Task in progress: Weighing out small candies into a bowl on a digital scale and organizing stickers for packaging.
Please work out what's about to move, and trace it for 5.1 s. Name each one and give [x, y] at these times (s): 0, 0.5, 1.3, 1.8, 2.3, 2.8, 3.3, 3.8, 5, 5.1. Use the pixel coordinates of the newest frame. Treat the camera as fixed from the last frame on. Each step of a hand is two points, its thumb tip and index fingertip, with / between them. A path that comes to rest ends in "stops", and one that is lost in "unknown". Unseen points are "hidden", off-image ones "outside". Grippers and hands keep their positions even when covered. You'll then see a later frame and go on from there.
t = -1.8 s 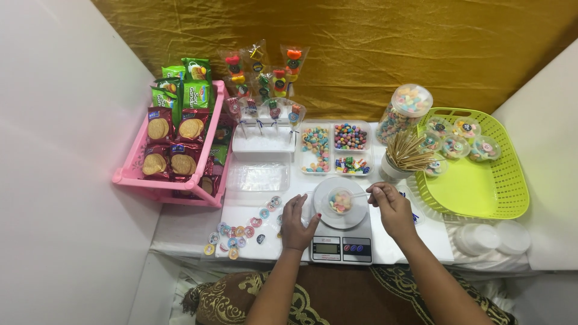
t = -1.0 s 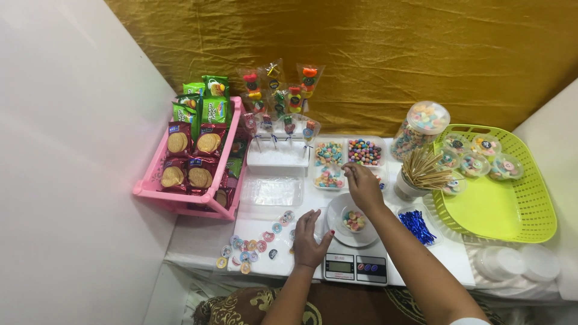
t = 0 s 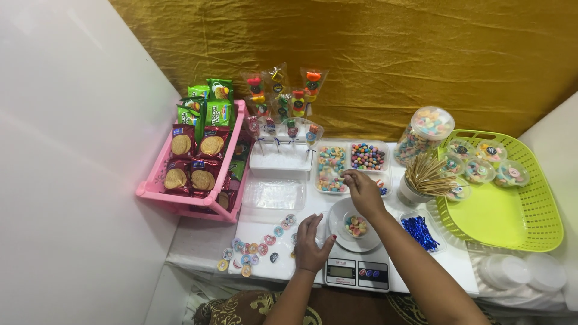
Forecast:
clear plastic spoon: [336, 179] [336, 175] [342, 177] [371, 205] [371, 223] [370, 221] [340, 180] [340, 174] [374, 208] [379, 214]
right hand: [345, 177]/[343, 176] [346, 171]/[343, 170] [370, 174]/[363, 172] [411, 200]/[401, 200] [398, 212]/[391, 214] [393, 208]/[386, 211] [352, 176]/[347, 175] [354, 168]/[347, 168] [416, 206]/[408, 204] [423, 212]/[413, 211]

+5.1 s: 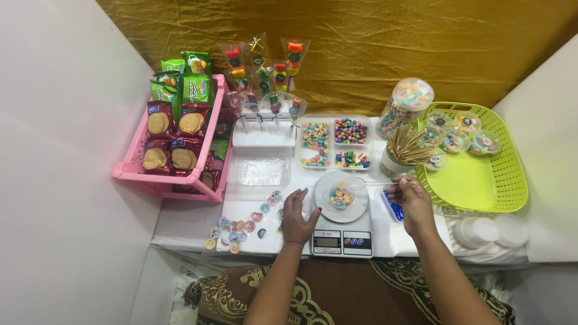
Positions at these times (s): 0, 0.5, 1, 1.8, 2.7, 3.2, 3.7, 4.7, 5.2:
clear plastic spoon: [363, 184] [360, 191] [354, 167] [317, 145] [321, 153] [324, 156] [359, 179] [354, 197] [356, 196]
right hand: [405, 179]/[395, 179] [390, 188]/[380, 190] [380, 168]/[370, 167] [328, 146]/[322, 143] [345, 146]/[336, 146] [359, 150]/[350, 149] [399, 178]/[389, 177] [381, 200]/[375, 199] [386, 198]/[379, 199]

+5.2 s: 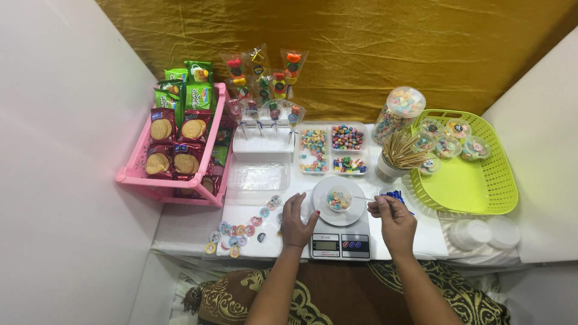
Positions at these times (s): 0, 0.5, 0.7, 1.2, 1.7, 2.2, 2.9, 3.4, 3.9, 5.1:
clear plastic spoon: [354, 198] [345, 168] [328, 159] [322, 157] [323, 157] [343, 170] [356, 189] [355, 191] [335, 155] [321, 136]
right hand: [382, 199]/[376, 200] [367, 171]/[360, 170] [348, 160]/[343, 158] [344, 154]/[337, 153] [353, 157]/[346, 155] [375, 167]/[367, 166] [379, 178]/[373, 180] [378, 180]/[371, 182] [351, 156]/[346, 153] [333, 138]/[329, 133]

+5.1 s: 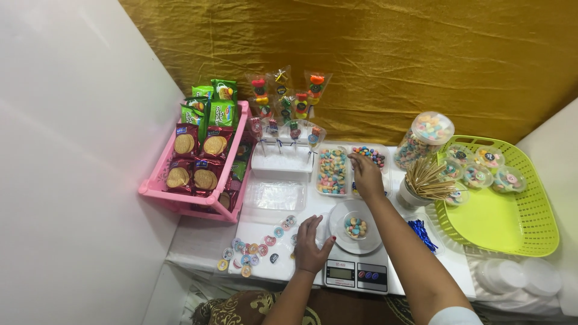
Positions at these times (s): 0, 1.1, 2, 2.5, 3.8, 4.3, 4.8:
clear plastic spoon: [341, 159] [343, 184] [344, 182] [340, 180] [381, 212] [377, 231] [372, 235]
right hand: [354, 162]/[350, 156] [357, 185]/[353, 181] [359, 182]/[354, 180] [355, 177]/[349, 176] [423, 215]/[413, 212] [410, 239]/[399, 235] [394, 242]/[385, 238]

